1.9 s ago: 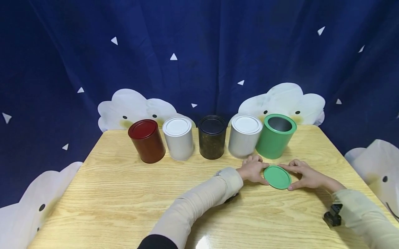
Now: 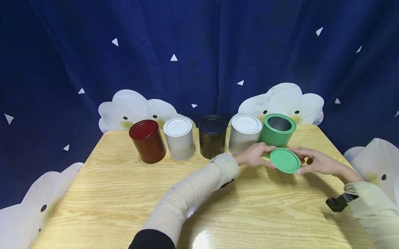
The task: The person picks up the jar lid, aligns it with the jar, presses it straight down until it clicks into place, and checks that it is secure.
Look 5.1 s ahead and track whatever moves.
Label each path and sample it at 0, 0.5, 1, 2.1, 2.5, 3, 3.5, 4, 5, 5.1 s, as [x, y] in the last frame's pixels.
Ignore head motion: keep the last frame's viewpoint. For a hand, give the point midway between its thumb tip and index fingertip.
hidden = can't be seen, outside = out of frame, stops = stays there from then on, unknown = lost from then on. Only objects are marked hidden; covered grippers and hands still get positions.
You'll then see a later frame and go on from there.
green round jar lid: [286, 160] [289, 151] [293, 137] [285, 117] [283, 117] [282, 119] [280, 122] stops
left hand: [277, 157] [280, 147] [283, 134] [276, 117] [275, 117] [274, 119] [273, 121] stops
right hand: [292, 160] [297, 150] [301, 137] [294, 118] [292, 118] [291, 119] [289, 122] stops

